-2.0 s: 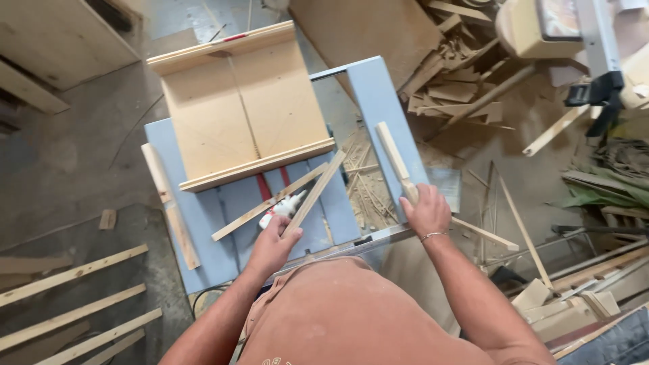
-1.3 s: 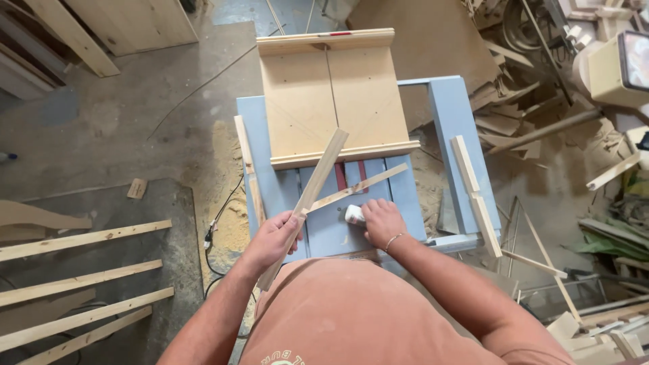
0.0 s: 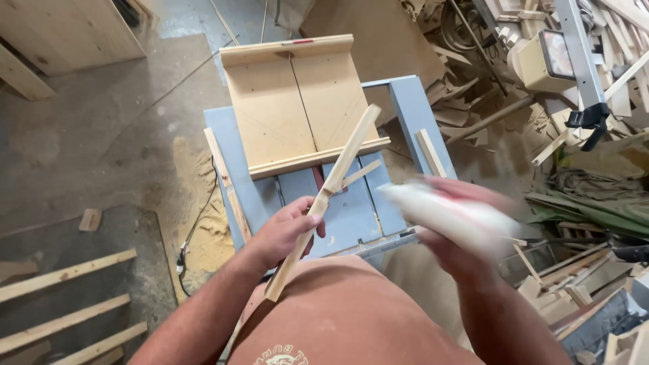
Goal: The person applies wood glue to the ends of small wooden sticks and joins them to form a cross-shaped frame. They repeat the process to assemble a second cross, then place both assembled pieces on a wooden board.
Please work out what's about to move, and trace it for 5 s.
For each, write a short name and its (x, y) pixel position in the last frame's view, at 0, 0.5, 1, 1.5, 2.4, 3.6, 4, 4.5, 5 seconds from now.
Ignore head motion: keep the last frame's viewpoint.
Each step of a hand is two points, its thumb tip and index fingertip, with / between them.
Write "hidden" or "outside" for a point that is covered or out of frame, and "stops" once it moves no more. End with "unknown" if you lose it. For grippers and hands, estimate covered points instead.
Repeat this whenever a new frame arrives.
white wood glue bottle: (451, 215) (406, 245) (410, 256) (422, 259) (435, 266) (445, 234) (411, 268) (383, 274) (389, 278)
notched wooden stick: (324, 198) (346, 211) (350, 215) (357, 216) (367, 217) (367, 211) (358, 204) stops
left hand: (317, 218)/(328, 209) (337, 237)/(346, 220) (342, 243)/(350, 218) (347, 247)/(357, 218) (353, 250)/(364, 224) (352, 247)/(356, 209) (349, 234)/(359, 212) (347, 231)/(363, 222) (349, 234)/(364, 226)
right hand: (401, 227)/(414, 190) (375, 260)/(407, 221) (381, 269)/(409, 232) (390, 269)/(423, 237) (410, 275)/(438, 241) (447, 254)/(449, 212) (379, 274)/(421, 246) (382, 265)/(394, 264) (389, 268)/(398, 268)

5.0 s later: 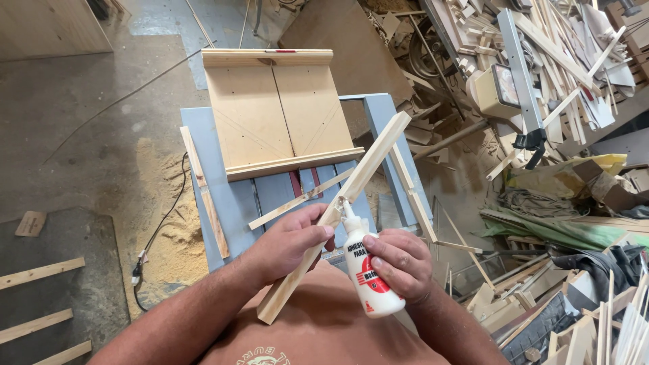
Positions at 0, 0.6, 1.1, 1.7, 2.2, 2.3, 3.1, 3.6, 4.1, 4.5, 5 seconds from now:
white wood glue bottle: (370, 270) (402, 265) (422, 255) (480, 223) (498, 214) (512, 215) (511, 242) (478, 223) (433, 242) (427, 243) (425, 247)
notched wooden stick: (338, 208) (346, 214) (357, 219) (384, 204) (346, 219) (344, 220) (373, 209) stops
notched wooden stick: (411, 191) (411, 191) (411, 191) (411, 191) (411, 191) (411, 191) (406, 199) (409, 203) (388, 203) (377, 202) (378, 201)
left hand: (330, 232)/(344, 225) (334, 240)/(350, 223) (341, 248)/(355, 224) (369, 237)/(365, 221) (329, 233)/(326, 228) (326, 233)/(323, 226) (397, 199)/(396, 191) (399, 219)/(396, 217) (372, 230)/(368, 216) (358, 234)/(356, 217) (358, 233)/(355, 214)
right hand: (368, 264)/(377, 263) (376, 274)/(406, 246) (400, 269)/(426, 236) (488, 237)/(482, 215) (511, 213)/(489, 211) (525, 215)/(504, 212) (524, 244)/(506, 240) (476, 231)/(481, 217) (414, 248)/(439, 229) (412, 251)/(438, 230) (404, 253)/(434, 235)

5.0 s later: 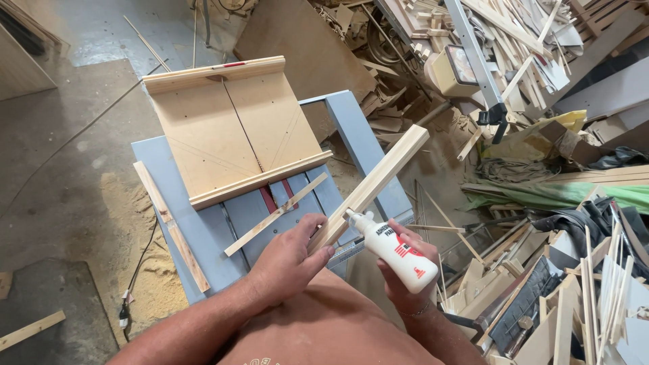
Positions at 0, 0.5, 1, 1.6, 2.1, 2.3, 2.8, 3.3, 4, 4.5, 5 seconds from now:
white wood glue bottle: (398, 254) (401, 256) (381, 269) (380, 277) (381, 278) (390, 277) (436, 251) (447, 251) (422, 284) (401, 285) (404, 282)
notched wooden stick: (346, 213) (346, 214) (354, 210) (357, 213) (360, 214) (361, 214) (370, 219) (373, 226) (372, 221) (370, 219) (362, 216)
left hand: (330, 250)/(325, 229) (331, 248)/(328, 227) (340, 245)/(339, 230) (342, 249)/(342, 233) (345, 251)/(344, 235) (344, 252)/(344, 234) (347, 262)/(348, 236) (355, 267)/(355, 237) (357, 261)/(361, 234) (356, 256)/(360, 236) (348, 253)/(352, 234)
right hand: (378, 263)/(405, 240) (383, 265)/(406, 239) (377, 270)/(389, 265) (377, 277)/(387, 274) (381, 280)/(389, 277) (384, 274)/(398, 271) (430, 270)/(444, 239) (443, 265)/(456, 237) (397, 291)/(432, 270) (393, 285)/(408, 278) (397, 285)/(411, 275)

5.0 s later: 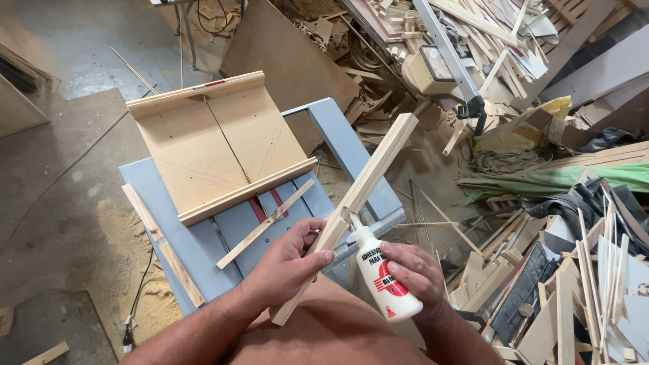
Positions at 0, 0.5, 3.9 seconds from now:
white wood glue bottle: (385, 277) (371, 261) hidden
notched wooden stick: (343, 216) (344, 208) (270, 233)
left hand: (331, 254)/(334, 234) (331, 238)/(336, 229) (268, 257)/(264, 245)
right hand: (380, 280)/(391, 268) (376, 265)/(373, 263) (499, 224)/(537, 211)

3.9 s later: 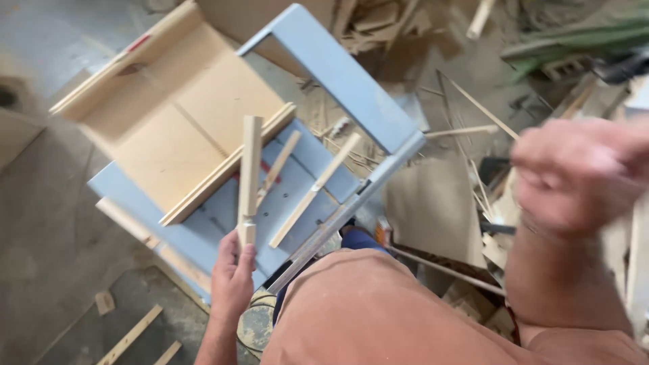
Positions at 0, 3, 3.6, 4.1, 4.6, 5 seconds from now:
white wood glue bottle: hidden (355, 140) (307, 130) (262, 120) (228, 106) (218, 108)
notched wooden stick: (247, 218) hidden (236, 213) (216, 255) (182, 265) (185, 254)
right hand: (531, 163)/(594, 148) (353, 150)/(356, 158) (323, 164)/(323, 146) (287, 137)/(298, 114) (267, 116)/(268, 84) (336, 183)/(333, 179)

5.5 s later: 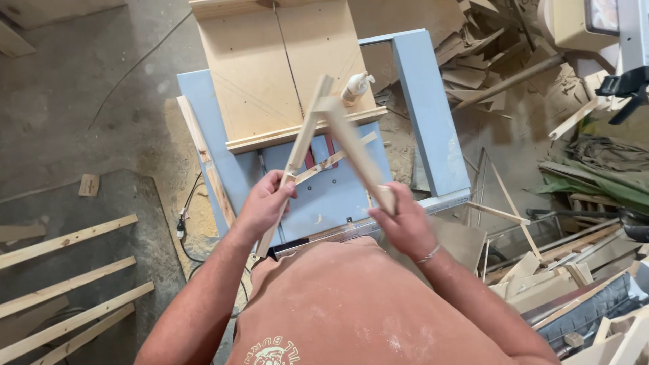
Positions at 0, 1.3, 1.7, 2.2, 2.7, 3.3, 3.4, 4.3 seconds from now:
notched wooden stick: (371, 177) (324, 206) (325, 197) (320, 196) (326, 206) (320, 224) (321, 224) (334, 214)
notched wooden stick: (291, 172) (329, 186) (333, 182) (339, 184) (345, 194) (348, 204) stops
left hand: (292, 185)/(293, 180) (323, 207)/(319, 207) (328, 204)/(328, 203) (334, 205)/(335, 203) (355, 207)/(329, 219) (351, 219)/(324, 230) (351, 220)/(323, 231) (339, 200)/(338, 224)
right hand: (368, 212)/(381, 187) (340, 218)/(340, 193) (348, 211)/(342, 192) (353, 210)/(344, 194) (351, 220)/(355, 197) (336, 227)/(336, 213) (335, 226)/(336, 213) (342, 220)/(358, 225)

